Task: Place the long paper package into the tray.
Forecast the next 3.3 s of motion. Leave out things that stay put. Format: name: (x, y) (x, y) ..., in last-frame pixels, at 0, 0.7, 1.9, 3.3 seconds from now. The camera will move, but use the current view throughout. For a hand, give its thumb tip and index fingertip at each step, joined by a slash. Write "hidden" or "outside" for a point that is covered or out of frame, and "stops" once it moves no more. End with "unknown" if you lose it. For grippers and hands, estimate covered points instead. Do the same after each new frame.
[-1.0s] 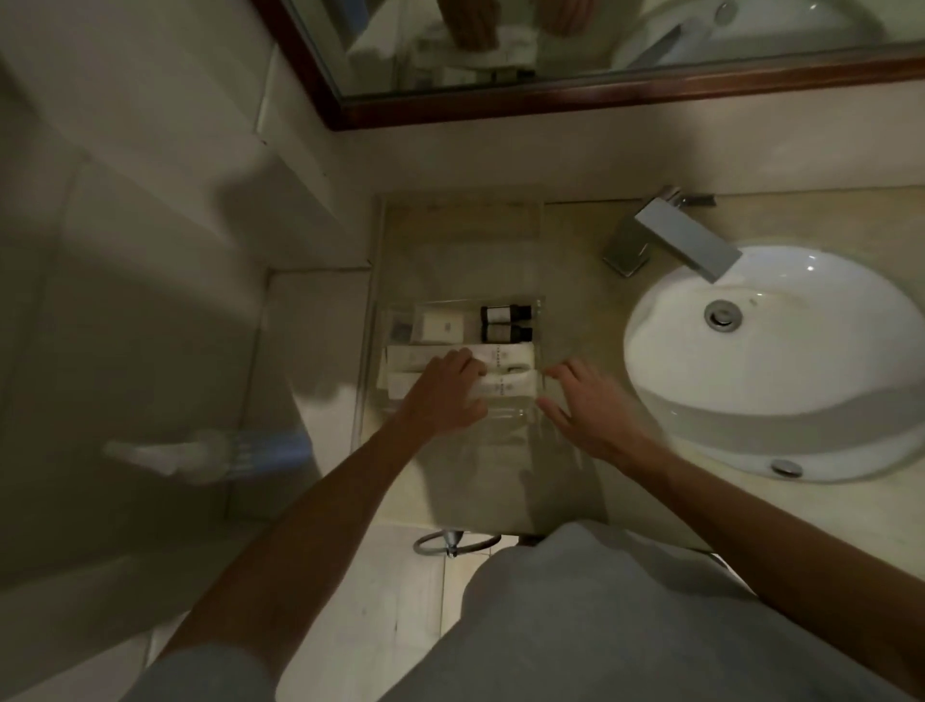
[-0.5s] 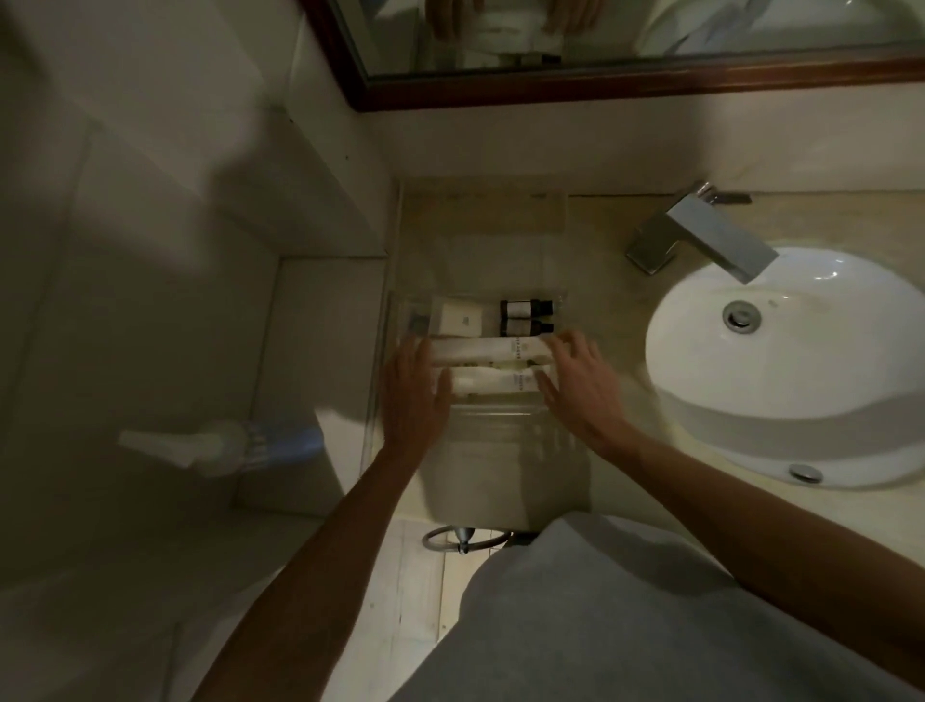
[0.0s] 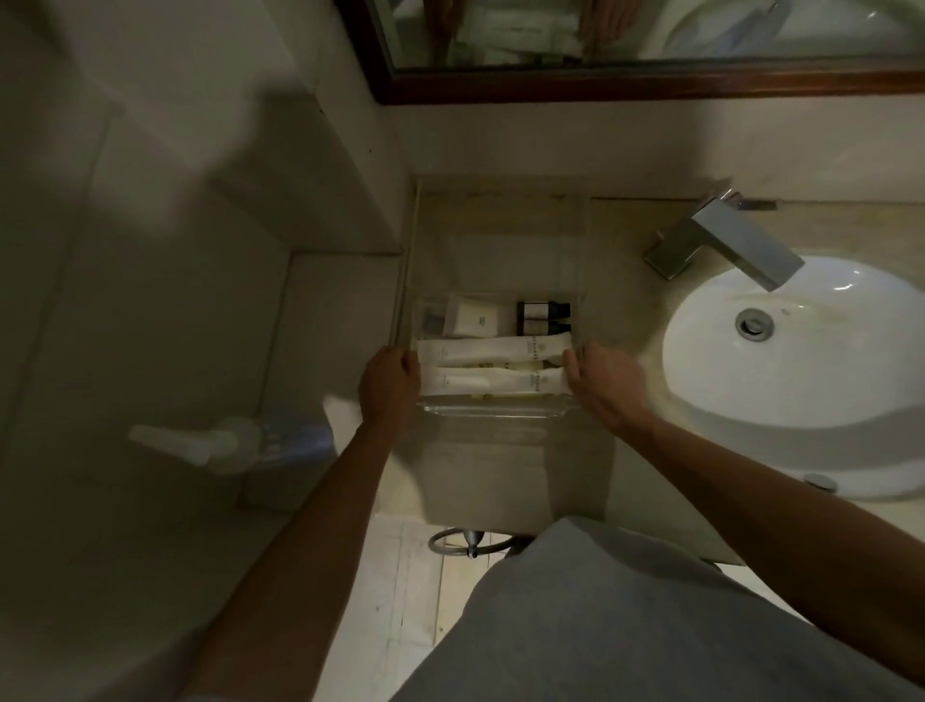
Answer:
clear acrylic toiletry tray: (494, 355) (492, 332) (497, 302) (503, 240)
left hand: (408, 354)/(409, 373) (411, 323)/(409, 336) (455, 361)/(421, 328) (428, 293)/(428, 264)
right hand: (569, 349)/(577, 370) (572, 326)/(571, 347) (559, 367)/(579, 322) (568, 294)/(580, 272)

